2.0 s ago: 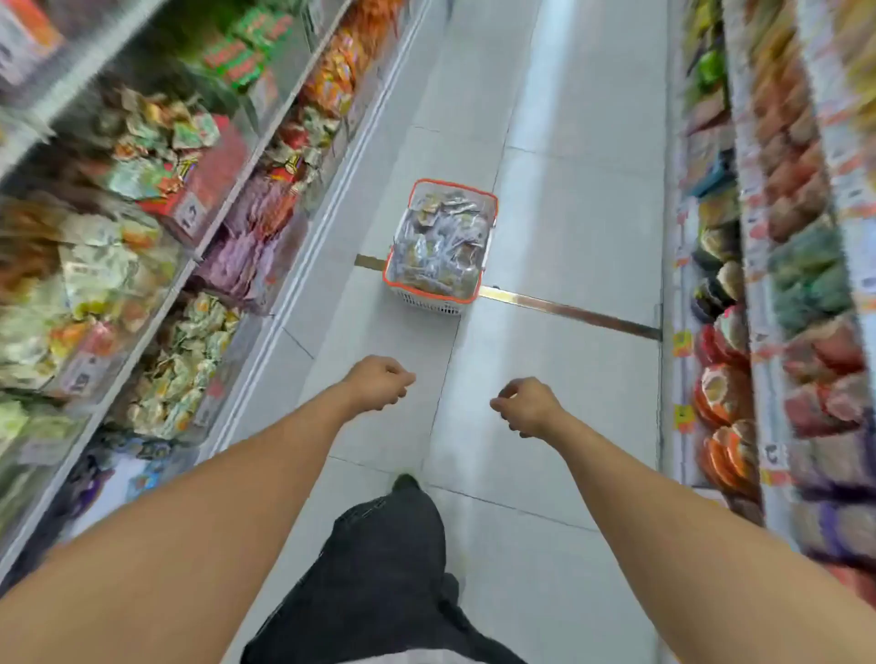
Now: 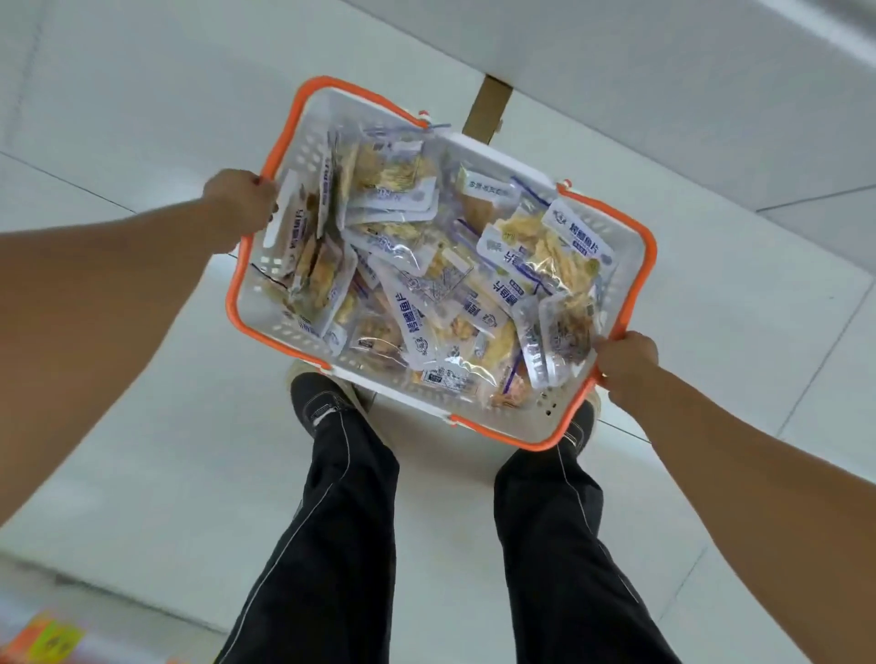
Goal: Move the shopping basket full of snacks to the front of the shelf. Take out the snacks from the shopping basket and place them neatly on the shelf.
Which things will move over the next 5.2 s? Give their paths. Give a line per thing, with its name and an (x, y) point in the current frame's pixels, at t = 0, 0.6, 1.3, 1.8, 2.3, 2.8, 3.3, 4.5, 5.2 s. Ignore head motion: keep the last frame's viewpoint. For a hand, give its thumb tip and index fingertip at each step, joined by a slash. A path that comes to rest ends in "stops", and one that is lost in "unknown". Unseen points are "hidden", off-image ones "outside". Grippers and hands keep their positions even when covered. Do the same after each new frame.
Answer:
white shopping basket with orange handles: (441, 267) outside hidden hidden hidden hidden outside outside outside
white and blue fish snack packet: (568, 329) (247, 167) hidden hidden hidden hidden outside outside outside
white and blue fish snack packet: (564, 246) outside hidden hidden hidden hidden outside outside outside
clear packet of pinkish dried snack: (512, 387) (337, 450) hidden hidden hidden hidden outside outside outside
left hand: (262, 182)/(264, 207) outside unknown
right hand: (592, 332)/(595, 344) outside/(245, 48) unknown

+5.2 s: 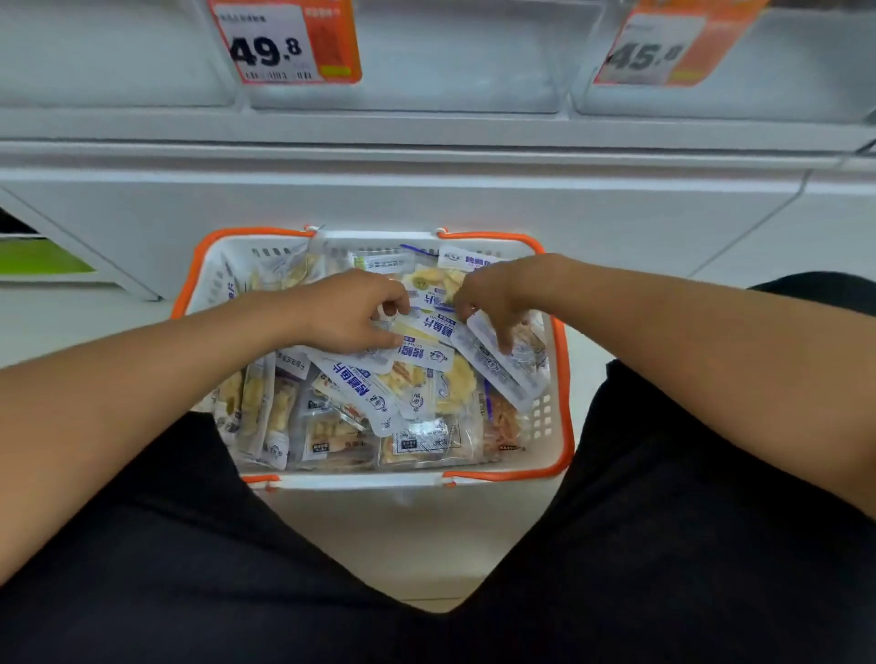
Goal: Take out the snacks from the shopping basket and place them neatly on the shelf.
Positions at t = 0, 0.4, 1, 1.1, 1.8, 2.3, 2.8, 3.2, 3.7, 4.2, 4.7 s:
white and blue fish snack packet: (515, 345) (424, 268) (373, 8) outside outside outside outside outside stops
white and blue fish snack packet: (500, 367) (500, 367) (500, 367) (500, 367) (500, 367) (500, 367) (500, 367) (500, 367) (500, 317) outside outside
left hand: (403, 341)/(408, 311) (446, 215)/(419, 221) (363, 34)/(364, 4) outside outside outside outside (429, 214)/(424, 204) (389, 286)/(381, 263) (477, 4)/outside outside
right hand: (502, 357)/(469, 319) (455, 254)/(468, 242) (439, 62)/(428, 33) outside outside outside outside (469, 222)/(493, 211) (499, 310)/(484, 287) outside outside

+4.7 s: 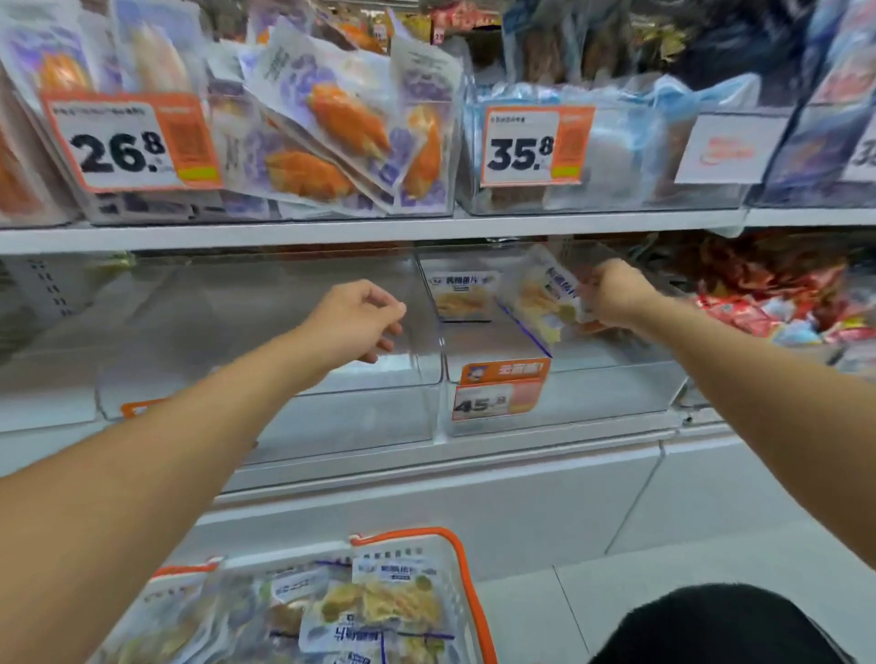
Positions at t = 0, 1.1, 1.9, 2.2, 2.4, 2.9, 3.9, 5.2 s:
white and blue fish snack packet: (545, 300) (464, 293) (468, 326) (470, 328) (465, 330) (462, 300) stops
orange promotional card: (502, 379) (502, 379) (502, 379) (502, 379) (502, 379) (502, 379) (350, 560) (335, 429)
left hand: (401, 300)/(398, 308) (386, 317)/(378, 312) (396, 322)/(391, 319) (392, 325)/(388, 323) (392, 323)/(388, 320) (394, 318)/(391, 316) (212, 650)/(225, 613) (308, 456)/(310, 463)
right hand: (579, 302)/(575, 293) (477, 283)/(505, 265) (490, 363)/(466, 325) (472, 364)/(466, 322) (476, 361)/(481, 343) (470, 310)/(492, 267) (336, 511)/(354, 492) (360, 479)/(361, 464)

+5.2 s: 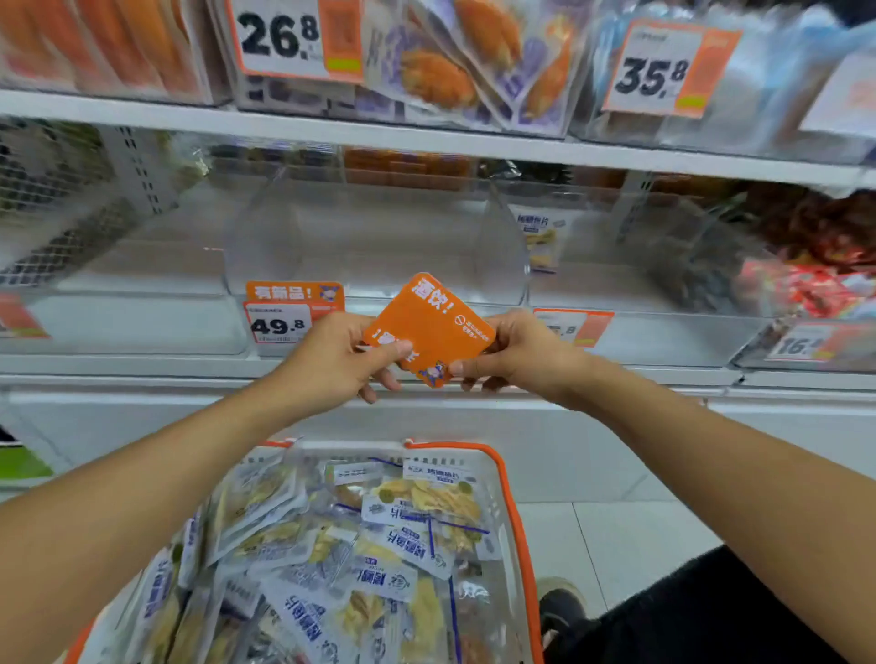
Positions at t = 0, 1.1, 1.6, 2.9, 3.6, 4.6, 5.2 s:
white and blue fish snack packet: (438, 490) (438, 490) (438, 490) (439, 520) (449, 502) (572, 215) (553, 263)
orange promotional card: (430, 329) (550, 266) (545, 276) (580, 311) stops
left hand: (409, 346)/(410, 351) (501, 296)/(504, 288) (520, 336)/(512, 295) (273, 542)/(276, 522) (339, 527)/(338, 479) (548, 206)/(542, 215) (531, 234)/(524, 227)
right hand: (453, 371)/(453, 360) (556, 268)/(550, 271) (552, 276)/(559, 285) (383, 534)/(395, 491) (428, 460)/(432, 471) (595, 213)/(591, 216) (564, 257)/(569, 239)

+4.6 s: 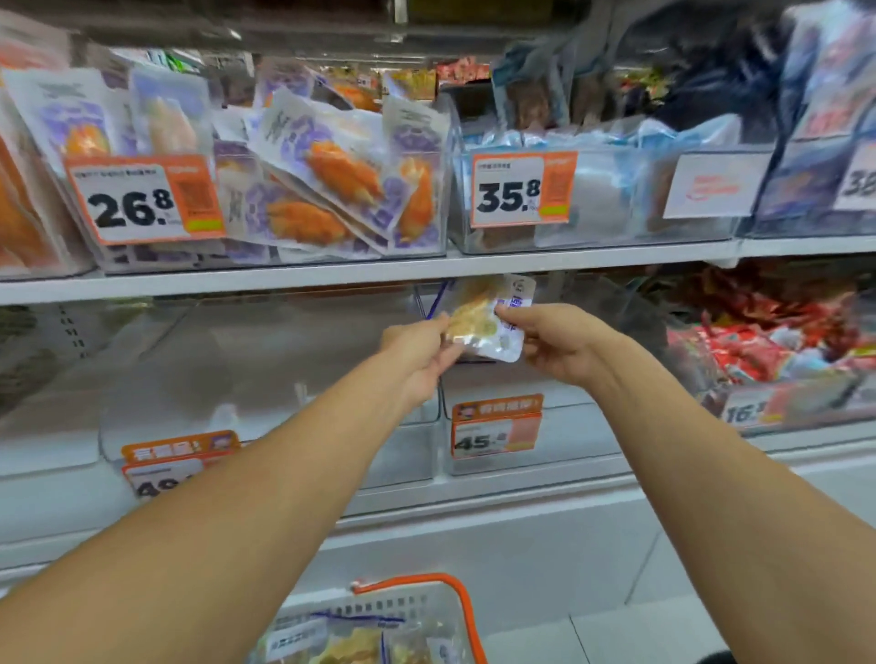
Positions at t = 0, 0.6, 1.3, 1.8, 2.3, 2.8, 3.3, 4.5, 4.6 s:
white and blue fish snack packet: (482, 316) (479, 361) (468, 336) (494, 326) (462, 332) (462, 331) (453, 332) (453, 332) hidden
white and blue fish snack packet: hidden hidden hidden hidden hidden hidden outside (439, 414) (483, 376)
left hand: (449, 316)/(447, 323) (438, 344)/(430, 338) (447, 336)/(432, 327) (447, 334)/(430, 326) (446, 334)/(428, 326) (425, 330)/(413, 329) outside (419, 381)/(416, 356) (441, 319)/(433, 314)
right hand: (496, 316)/(492, 319) (488, 353)/(491, 334) (472, 345)/(504, 334) (495, 332)/(485, 297) (457, 339)/(494, 265) (468, 315)/(516, 268) outside (447, 409)/(440, 400) (498, 369)/(493, 374)

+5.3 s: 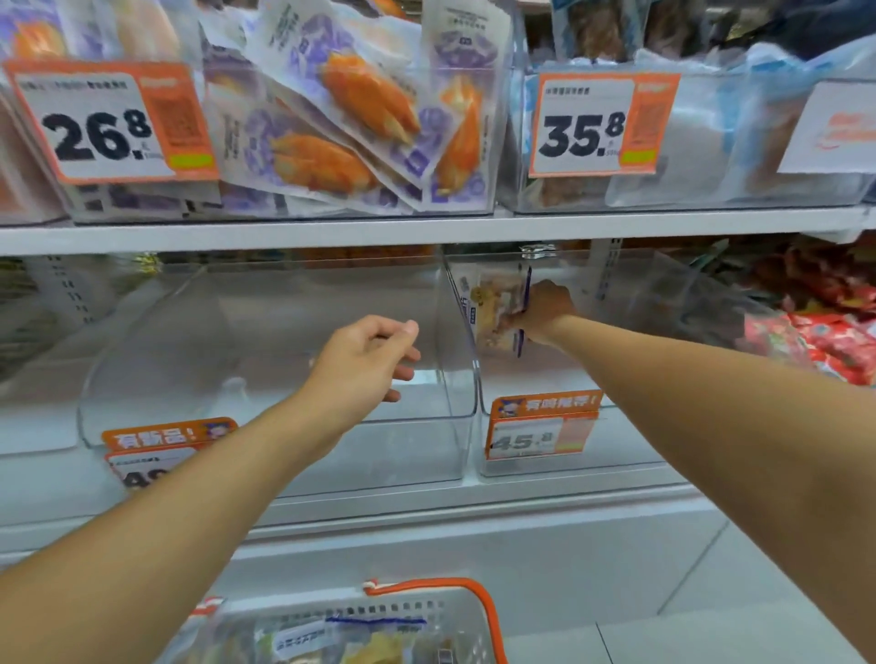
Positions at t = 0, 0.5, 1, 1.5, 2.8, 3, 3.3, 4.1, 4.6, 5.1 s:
white and blue fish snack packet: (498, 314) (518, 293) stops
clear packet of pinkish dried snack: outside outside outside outside (251, 321) (257, 320) (262, 324) (197, 378) (197, 378) hidden
left hand: (409, 318)/(416, 333) (364, 568)/(357, 568) outside outside/(375, 640) (43, 366)/(59, 365) (56, 376)/(69, 372) (50, 385)/(59, 376) outside outside (32, 497)/(23, 495)
right hand: (495, 321)/(525, 317) (499, 381)/(557, 412) outside (427, 649)/outside (255, 339)/(282, 326) (258, 321)/(285, 325) (261, 322)/(289, 333) outside outside (35, 497)/(95, 428)

